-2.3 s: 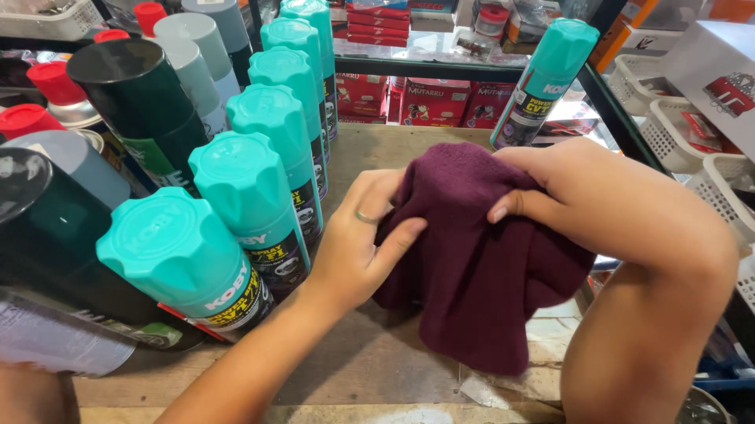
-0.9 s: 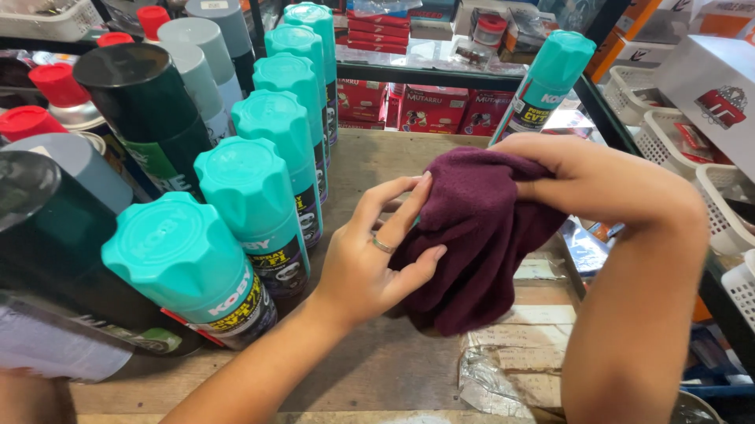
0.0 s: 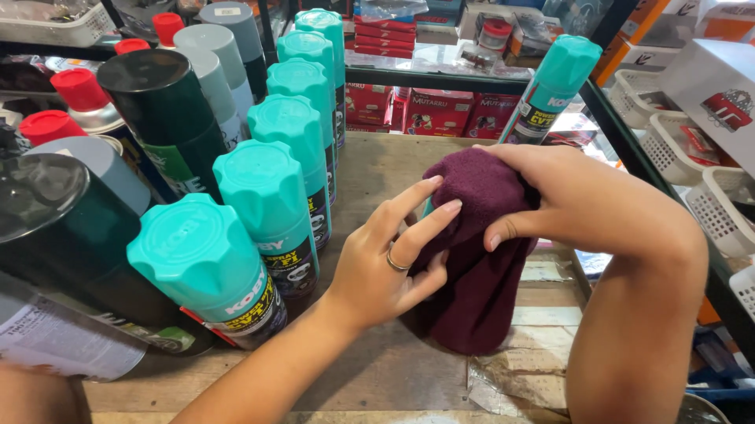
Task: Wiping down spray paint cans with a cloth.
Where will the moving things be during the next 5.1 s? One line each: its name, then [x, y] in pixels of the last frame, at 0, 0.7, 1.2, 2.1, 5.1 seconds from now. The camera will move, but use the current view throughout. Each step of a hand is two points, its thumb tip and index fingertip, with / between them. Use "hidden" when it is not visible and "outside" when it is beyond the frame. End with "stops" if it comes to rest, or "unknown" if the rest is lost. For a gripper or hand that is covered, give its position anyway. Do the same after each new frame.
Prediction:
maroon cloth: [472, 253] [495, 255] [503, 248] [515, 252] hidden
teal-capped Koby spray can: [427, 236] [429, 244] [431, 241] [440, 232] [425, 253]
left hand: [440, 253]/[452, 207] [443, 258]/[440, 196] [443, 263]/[443, 195] [447, 262]/[434, 189] [441, 317]/[400, 219]
right hand: [498, 245]/[471, 172] [524, 203]/[493, 186] [523, 195]/[494, 173] [530, 204]/[504, 181] unknown

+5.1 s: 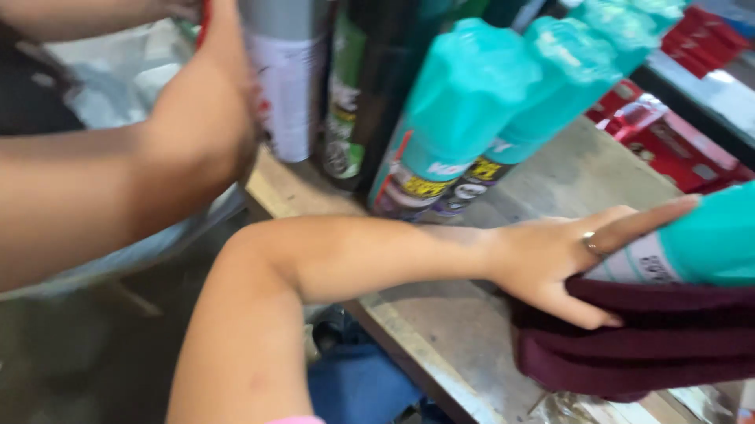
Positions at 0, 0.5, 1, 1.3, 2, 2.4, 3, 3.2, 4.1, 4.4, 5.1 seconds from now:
maroon cloth: hidden outside outside outside outside outside outside outside [740, 335] outside outside
teal-capped Koby spray can: [661, 257] [746, 267] [714, 250] [712, 268] [657, 250] [642, 271] [670, 260] [679, 256] [677, 263] [676, 266] [691, 256]
left hand: [605, 325]/[678, 206] [673, 317]/outside [697, 265]/[743, 198] [687, 316]/[753, 207] [638, 309]/[690, 220] [643, 309]/[668, 209] [660, 300]/[698, 199] [665, 300]/[704, 189] [633, 294]/[676, 245] [661, 309]/[737, 221] [670, 300]/[720, 187]

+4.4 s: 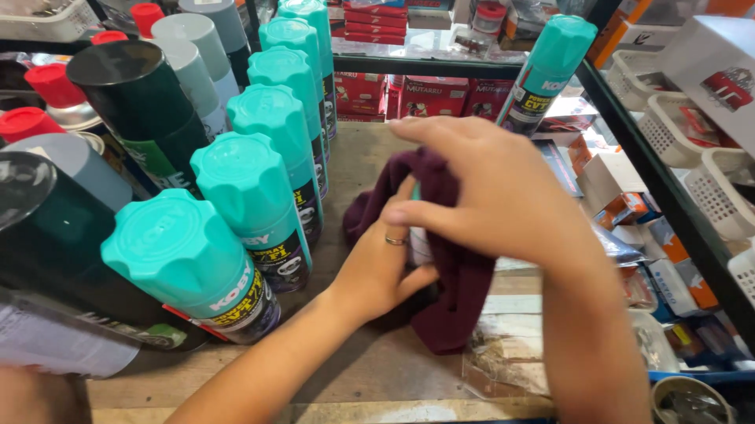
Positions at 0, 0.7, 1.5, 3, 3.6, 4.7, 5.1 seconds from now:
maroon cloth: [448, 265] [460, 220] [439, 242] [446, 287] [463, 275] [459, 282] [456, 287]
teal-capped Koby spray can: [419, 239] [422, 225] [397, 194] [394, 209] [421, 229] [411, 218] [406, 223]
left hand: [436, 271]/[421, 188] [438, 260]/[397, 173] [427, 236]/[362, 147] [382, 191]/[375, 165] [414, 211]/[407, 176] [405, 204]/[392, 156] [403, 201]/[394, 168]
right hand: [400, 217]/[399, 126] [491, 153]/[458, 169] [430, 131]/[420, 88] [423, 234]/[412, 214] [459, 204]/[442, 188] [449, 221]/[435, 210] [444, 219]/[431, 205]

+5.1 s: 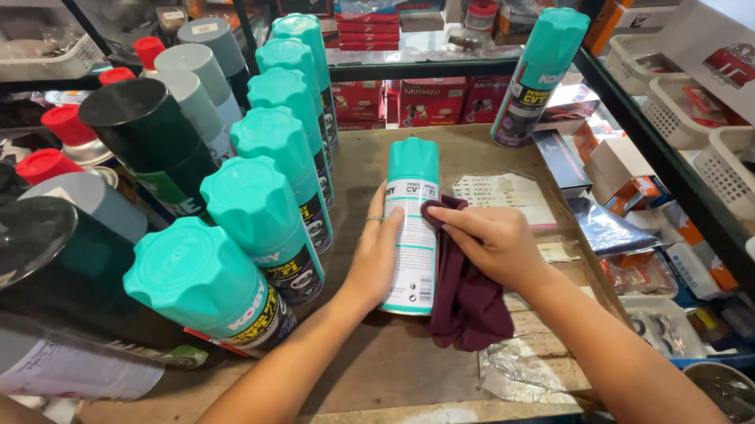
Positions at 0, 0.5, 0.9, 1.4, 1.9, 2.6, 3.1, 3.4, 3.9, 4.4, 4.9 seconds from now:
maroon cloth: [466, 289] [466, 281] [472, 276] [470, 276] [470, 275] [470, 279] [473, 274] [469, 278] stops
left hand: [407, 207]/[396, 175] [430, 220]/[416, 190] [425, 245]/[416, 194] [405, 201]/[406, 194] [404, 201]/[414, 196] [409, 210]/[415, 196] [418, 206]/[416, 193] [404, 208]/[411, 195] [418, 201]/[412, 194] [419, 208]/[412, 195] [419, 210]/[414, 195]
right hand: [449, 221]/[435, 209] [457, 217]/[445, 206] [459, 217]/[441, 204] [463, 213]/[451, 200] [460, 210]/[444, 202] [460, 214]/[442, 209] [467, 205]/[450, 198] [456, 215]/[438, 208] [454, 222]/[437, 213] [456, 213]/[438, 199] [453, 222]/[437, 207]

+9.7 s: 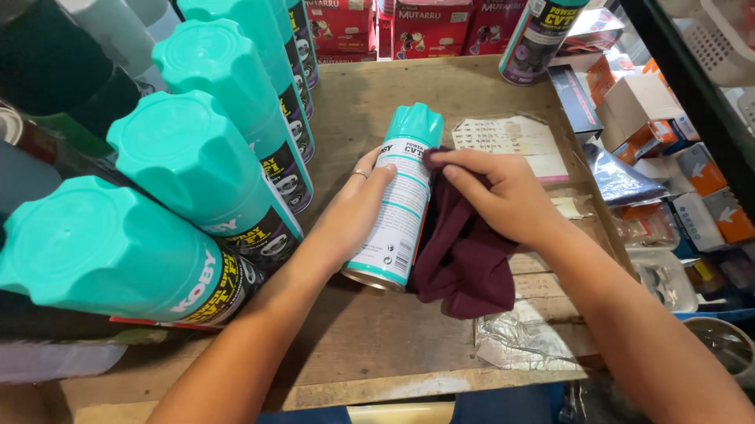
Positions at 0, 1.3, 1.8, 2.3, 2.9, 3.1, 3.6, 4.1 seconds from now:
left hand: [405, 163]/[398, 147] [366, 161]/[384, 158] [420, 178]/[401, 151] [429, 181]/[402, 150] [430, 181]/[404, 149] [413, 185]/[398, 152] [430, 183]/[404, 151] [404, 184]/[397, 149]
right hand: [451, 173]/[430, 164] [441, 182]/[430, 173] [439, 205]/[432, 157] [433, 209]/[431, 163] [432, 204]/[435, 162] stops

